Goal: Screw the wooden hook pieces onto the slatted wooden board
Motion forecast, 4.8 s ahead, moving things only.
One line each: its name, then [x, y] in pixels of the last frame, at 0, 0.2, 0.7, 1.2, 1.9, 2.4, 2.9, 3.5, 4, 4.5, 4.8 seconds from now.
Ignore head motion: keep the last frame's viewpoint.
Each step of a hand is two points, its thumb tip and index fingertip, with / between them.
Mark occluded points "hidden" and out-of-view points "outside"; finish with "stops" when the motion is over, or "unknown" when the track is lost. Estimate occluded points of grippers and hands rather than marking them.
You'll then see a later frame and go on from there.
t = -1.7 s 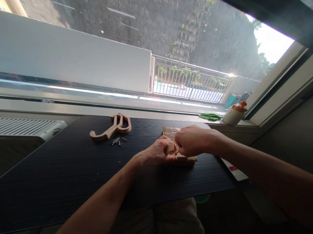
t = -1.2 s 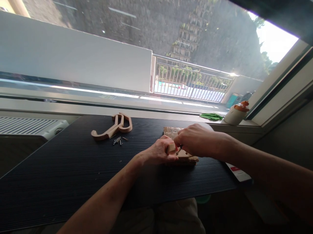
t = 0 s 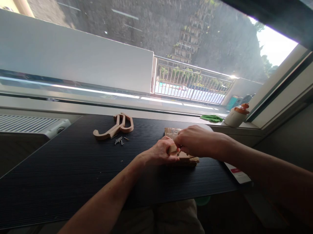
left hand: [178, 159]/[171, 156] [178, 159]/[172, 157] [178, 159]/[176, 156] [178, 159]/[178, 156] [180, 160]/[179, 155] [179, 159]/[180, 154] [179, 159]/[177, 155] [179, 159]/[175, 157] [179, 159]/[177, 156] [179, 160]/[180, 155] [179, 160]/[180, 155]
right hand: [183, 147]/[183, 148] [184, 147]/[183, 148] [185, 147]/[184, 148] [188, 147]/[187, 149] [190, 146]/[188, 148] [189, 148]/[187, 148] [189, 146]/[188, 148] [186, 150]/[186, 148] [190, 147]/[186, 147] stops

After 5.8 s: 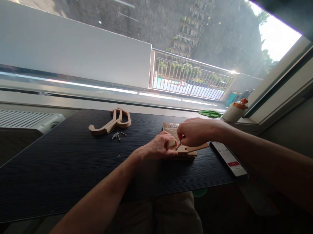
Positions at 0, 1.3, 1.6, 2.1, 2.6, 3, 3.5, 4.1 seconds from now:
right hand: [185, 143]/[184, 142] [185, 146]/[183, 144] [189, 145]/[182, 141] [185, 144]/[180, 141] [184, 145]/[181, 137] [184, 142]/[183, 142] [179, 140]/[184, 137] [181, 140]/[184, 141]

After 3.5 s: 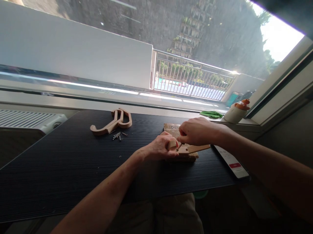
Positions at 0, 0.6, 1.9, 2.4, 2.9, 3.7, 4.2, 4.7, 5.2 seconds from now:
left hand: [178, 155]/[176, 151] [177, 153]/[176, 151] [178, 151]/[179, 145] [178, 153]/[179, 149] [179, 155]/[178, 152] [179, 154]/[178, 152] [180, 155]/[180, 151] stops

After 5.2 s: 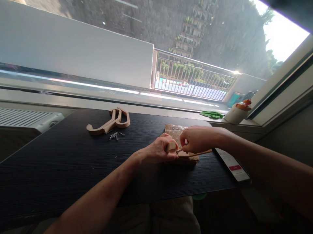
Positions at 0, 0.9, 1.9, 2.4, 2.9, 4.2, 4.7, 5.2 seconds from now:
black-handled screwdriver: [184, 147] [182, 149] [180, 148] [181, 146] [180, 145] [178, 139] [181, 139] [183, 138]
right hand: [187, 150]/[186, 149] [183, 148]/[186, 149] [184, 147]/[184, 148] [182, 148]/[187, 147] [186, 145]/[183, 146] [175, 135]/[178, 135] [181, 135]/[179, 135] [181, 137]/[186, 137]

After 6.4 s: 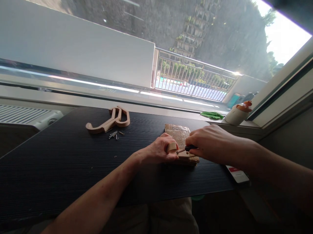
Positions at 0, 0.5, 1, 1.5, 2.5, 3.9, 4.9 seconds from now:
black-handled screwdriver: [189, 148] [189, 145] [188, 148] [177, 143] [163, 150] [160, 155] [166, 155]
wooden hook piece: [183, 153] [183, 153] [179, 160] [165, 153] [156, 159] [157, 159] [159, 160]
slatted wooden board: [180, 144] [183, 145] [187, 158] [181, 157] [164, 142] [160, 140] [159, 138]
left hand: [176, 158]/[178, 152] [173, 160]/[173, 140] [167, 156]/[168, 146] [165, 148]/[166, 143] [154, 150]/[149, 136] [156, 152]/[148, 140] [156, 153]/[147, 139]
right hand: [191, 150]/[194, 150] [187, 145]/[193, 148] [186, 148]/[188, 152] [179, 143]/[181, 146] [172, 155]/[166, 151] [169, 160]/[168, 163] [171, 163]/[169, 165]

